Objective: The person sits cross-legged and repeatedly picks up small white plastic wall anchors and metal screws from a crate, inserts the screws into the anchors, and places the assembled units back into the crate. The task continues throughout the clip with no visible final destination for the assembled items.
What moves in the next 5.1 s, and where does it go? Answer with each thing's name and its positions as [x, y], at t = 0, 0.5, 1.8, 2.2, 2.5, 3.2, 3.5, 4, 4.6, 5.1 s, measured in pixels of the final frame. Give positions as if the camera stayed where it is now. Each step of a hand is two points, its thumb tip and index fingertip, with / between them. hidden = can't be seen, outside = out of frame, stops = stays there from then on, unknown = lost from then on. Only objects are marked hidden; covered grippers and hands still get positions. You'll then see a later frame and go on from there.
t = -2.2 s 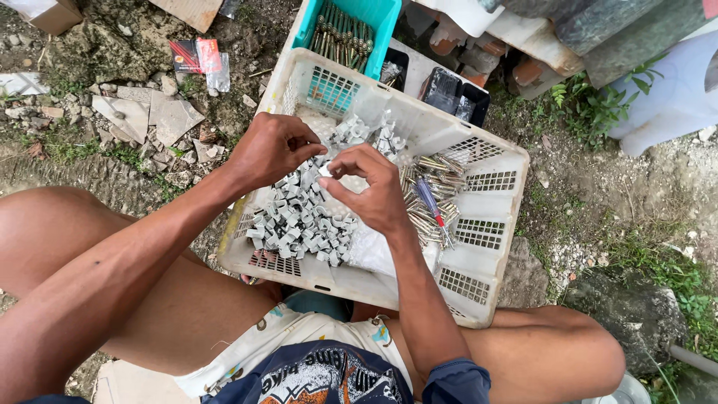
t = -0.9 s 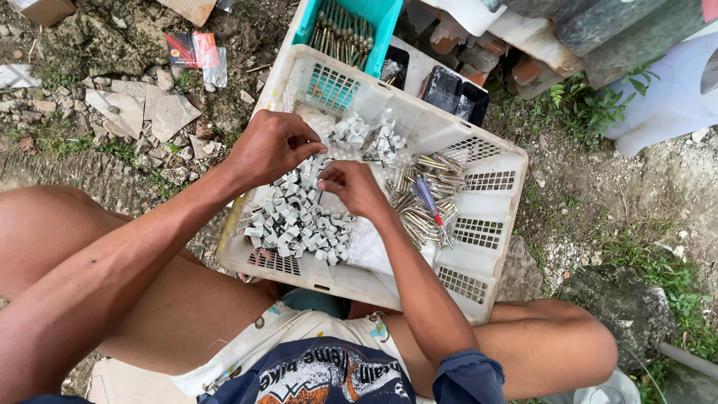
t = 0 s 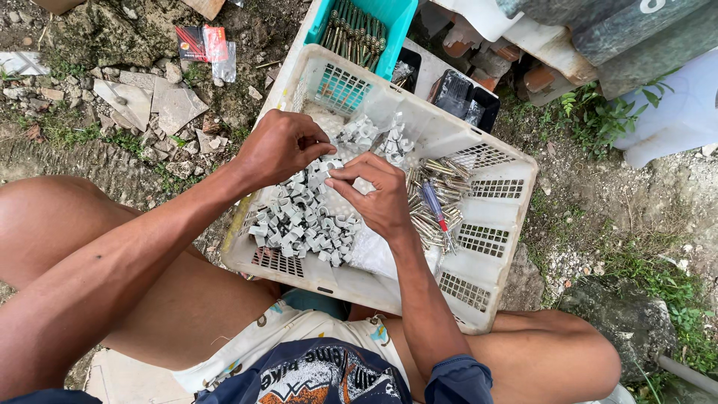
white cable clip with nail: [333, 174] [317, 169] hidden hidden hidden hidden hidden hidden hidden hidden
white cable clip with nail: hidden hidden hidden [332, 208] [335, 202] [340, 177] hidden hidden hidden hidden
white cable clip with nail: hidden hidden hidden hidden hidden hidden hidden [327, 204] [327, 170] [322, 172]
right hand: [328, 179]/[328, 173] [324, 173]/[318, 166] [326, 204]/[324, 186] [335, 211]/[333, 204] [340, 208]/[333, 194] [336, 178]/[338, 172] [333, 197]/[333, 189] [323, 218]/[325, 202] [327, 176]/[324, 159] [325, 180]/[325, 167]

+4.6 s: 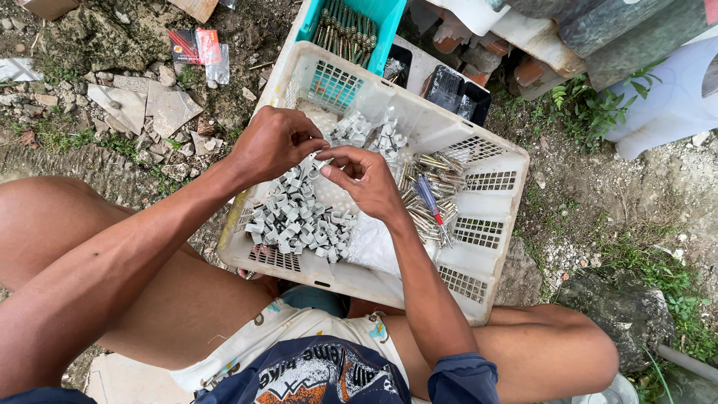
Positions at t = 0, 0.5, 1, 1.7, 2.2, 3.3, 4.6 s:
white cable clip with nail: hidden hidden hidden [314, 215] [324, 171] hidden hidden
white cable clip with nail: hidden hidden hidden hidden hidden [316, 194] [317, 161]
right hand: [320, 169]/[317, 152] [318, 172]/[317, 160] [322, 172]/[318, 159] [315, 217]/[315, 213] [331, 177]/[328, 164] [315, 201]/[316, 189] [315, 169]/[322, 146]

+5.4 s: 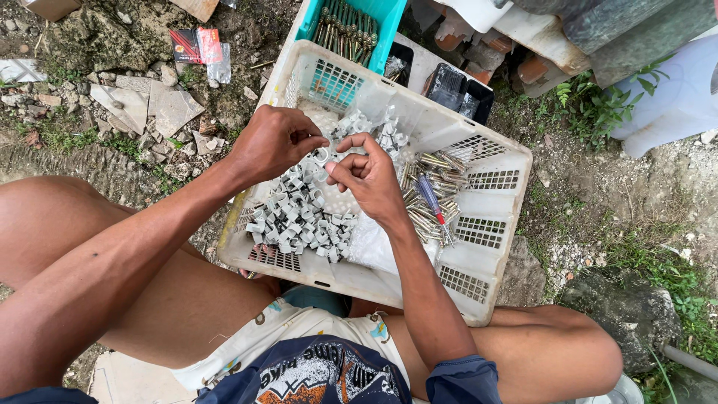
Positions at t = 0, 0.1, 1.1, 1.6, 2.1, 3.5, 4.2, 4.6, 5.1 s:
clear plastic bag of cable clips: [313, 166] [312, 165] [310, 165] [309, 165] [309, 166] [351, 147] [334, 173] [341, 161] [371, 162]
white cable clip with nail: hidden hidden [314, 199] [329, 184] [325, 158] hidden hidden hidden hidden
left hand: [321, 143]/[321, 139] [320, 142]/[321, 138] [322, 143]/[320, 138] [322, 143]/[319, 140] [321, 143]/[319, 139] [346, 111]/[339, 109] [351, 132]/[352, 130] [332, 163]/[339, 125] [349, 156]/[346, 124]
right hand: [326, 166]/[337, 149] [326, 165]/[337, 150] [316, 208]/[318, 194] [324, 193]/[325, 185] [323, 168]/[328, 152] [336, 161]/[355, 134] [312, 204]/[315, 164] [317, 182]/[322, 155] [350, 191]/[356, 152]

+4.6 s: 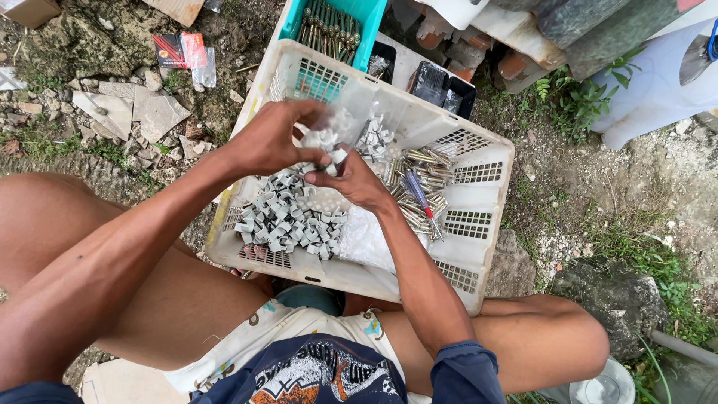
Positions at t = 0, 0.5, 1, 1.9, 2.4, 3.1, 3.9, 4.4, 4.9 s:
clear plastic bag of cable clips: [323, 148] [355, 152] [391, 158] [372, 156] stops
small clear plastic bag: hidden hidden hidden hidden hidden [363, 230] [331, 196] [318, 167] [394, 128]
left hand: [318, 158]/[324, 121] [335, 152]/[331, 121] [328, 143]/[327, 121] [322, 144]/[324, 124] [319, 141]/[323, 123] [321, 139]/[322, 124] [328, 184]/[323, 158] [311, 137]/[314, 133] [303, 163]/[311, 130]
right hand: [304, 178]/[308, 151] [338, 187]/[343, 149] [386, 183]/[396, 154] [377, 173]/[381, 162] [381, 172]/[383, 167] [360, 221]/[357, 211] [326, 170]/[326, 170] [326, 177]/[328, 158] [407, 131]/[423, 112]

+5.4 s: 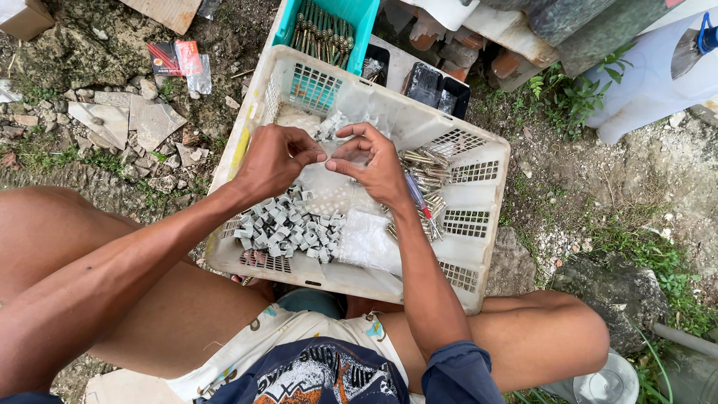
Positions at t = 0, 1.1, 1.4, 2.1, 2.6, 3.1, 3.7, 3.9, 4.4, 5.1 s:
small clear plastic bag: [329, 159] [327, 157] [321, 153] [303, 149] [322, 138] [320, 141] [323, 143] [324, 140] stops
white cable clip with nail: hidden hidden hidden hidden [286, 199] [310, 172] [313, 146] hidden hidden hidden
white cable clip with nail: hidden hidden hidden hidden hidden hidden hidden hidden [308, 196] [315, 165]
left hand: [322, 157]/[322, 153] [325, 152]/[327, 134] [307, 152]/[306, 149] [275, 118]/[284, 123] [271, 141]/[289, 149] [280, 142]/[294, 149] [284, 144]/[296, 151] [286, 146]/[297, 150] stops
right hand: [327, 166]/[339, 134] [338, 148]/[336, 147] [333, 149]/[334, 129] [287, 186]/[284, 169] [284, 207]/[284, 198] [310, 179]/[308, 164] [323, 143]/[336, 116] [346, 143]/[350, 153] [316, 204]/[310, 192] [319, 161]/[317, 153]

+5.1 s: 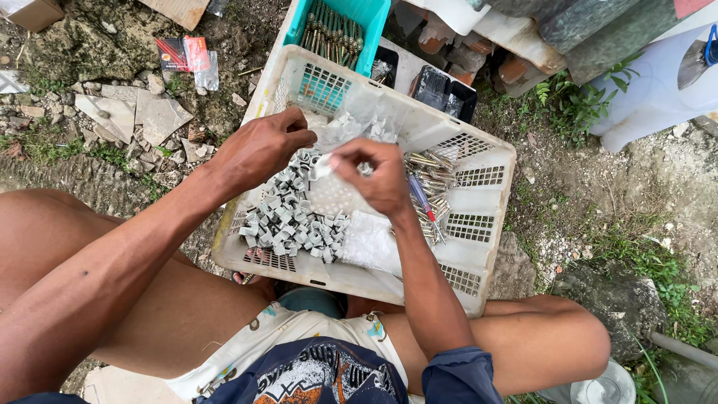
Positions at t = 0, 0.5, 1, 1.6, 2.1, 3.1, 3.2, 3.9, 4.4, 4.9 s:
white cable clip with nail: [323, 166] [335, 139] hidden hidden hidden hidden hidden hidden hidden hidden
white cable clip with nail: hidden hidden hidden [288, 199] [337, 139] [345, 136] [346, 136] hidden hidden hidden
right hand: [328, 162]/[326, 154] [345, 135]/[345, 132] [295, 196]/[286, 192] [291, 199]/[277, 192] [340, 146]/[334, 129] [344, 143]/[341, 129] [342, 142]/[340, 127] [311, 198]/[303, 200] [297, 232]/[285, 220] [290, 205]/[281, 195]

